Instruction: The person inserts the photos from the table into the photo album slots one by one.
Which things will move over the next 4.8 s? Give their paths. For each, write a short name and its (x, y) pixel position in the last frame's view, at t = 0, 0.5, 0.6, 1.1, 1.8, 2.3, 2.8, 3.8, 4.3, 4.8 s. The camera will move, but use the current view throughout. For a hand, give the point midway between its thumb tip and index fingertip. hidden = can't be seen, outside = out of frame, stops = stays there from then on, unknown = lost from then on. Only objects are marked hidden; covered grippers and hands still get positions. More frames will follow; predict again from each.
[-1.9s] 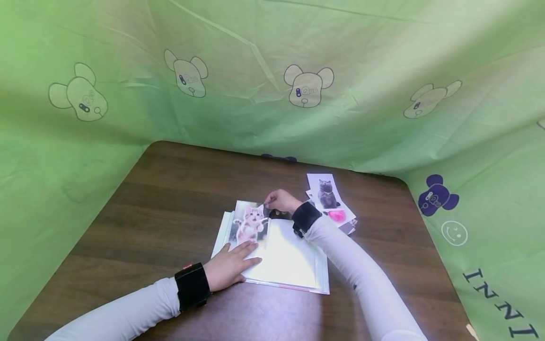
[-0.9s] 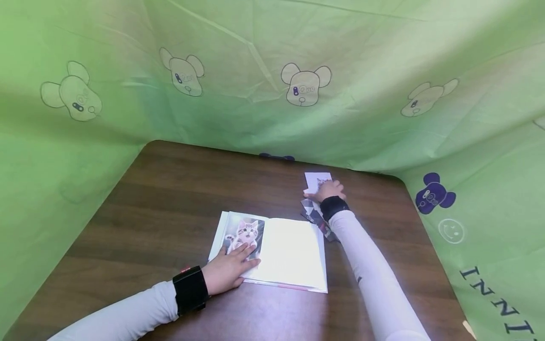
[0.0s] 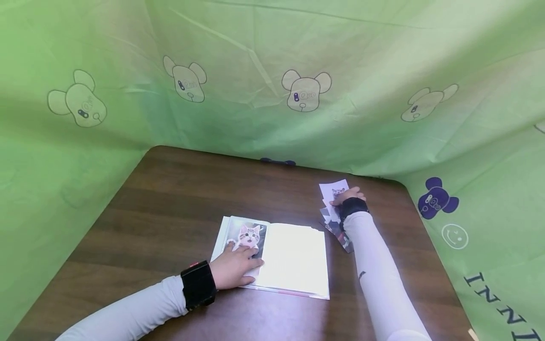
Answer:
gray cat photo: (337, 198) (328, 193) (318, 181) (292, 194) (296, 193) (297, 193) (299, 206) (291, 242) (291, 249) (292, 250)
left hand: (259, 276) (289, 264) (291, 263) (292, 263) (292, 263) (291, 263) (292, 262) (289, 285) (289, 283) (293, 284)
right hand: (346, 199) (335, 189) (326, 184) (299, 207) (304, 207) (304, 207) (311, 218) (300, 221) (301, 226) (340, 213)

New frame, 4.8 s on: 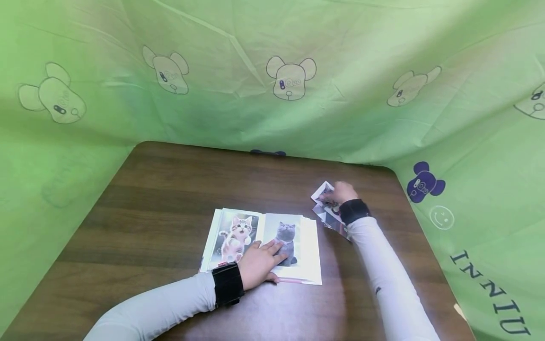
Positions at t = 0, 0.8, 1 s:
tabby cat photo with pink bubble: (330, 200) (330, 180) hidden
left hand: (285, 274) (219, 243) unknown
right hand: (330, 202) (341, 177) unknown

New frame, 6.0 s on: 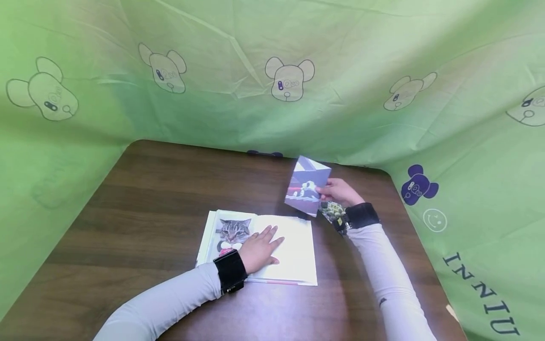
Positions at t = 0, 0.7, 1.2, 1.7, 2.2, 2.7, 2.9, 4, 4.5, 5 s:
blue-gray cartoon photo: (307, 186) (283, 184) (287, 191) (284, 196) (278, 207) (277, 242) (278, 243) (279, 246) (264, 235) hidden
succulent plant photo: (334, 212) (334, 212) (334, 212) (334, 212) (334, 212) (334, 212) (334, 212) (334, 212) (334, 212) (320, 199)
left hand: (282, 254) (282, 253) (282, 253) (282, 257) (278, 271) (277, 271) (277, 271) (279, 272) (262, 235) (212, 249)
right hand: (320, 190) (294, 197) (298, 205) (299, 207) (289, 192) (286, 216) (288, 221) (291, 224) (276, 202) unknown

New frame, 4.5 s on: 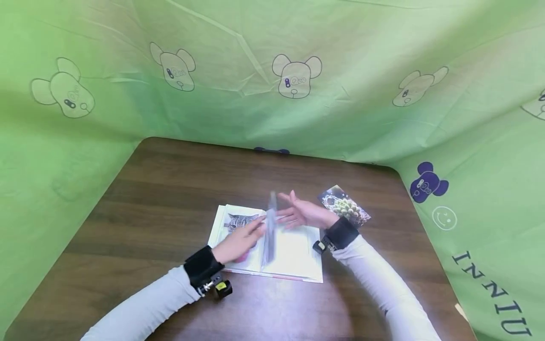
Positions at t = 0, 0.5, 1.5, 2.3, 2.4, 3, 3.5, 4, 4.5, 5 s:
succulent plant photo: (345, 207) (330, 195) (304, 174) (251, 178) (252, 177) (246, 179) (251, 189) (248, 194) (246, 193) (244, 203)
left hand: (269, 230) (219, 243) (240, 240) (249, 244) (248, 245) (248, 245) (248, 245) (249, 245) (249, 245) (250, 264)

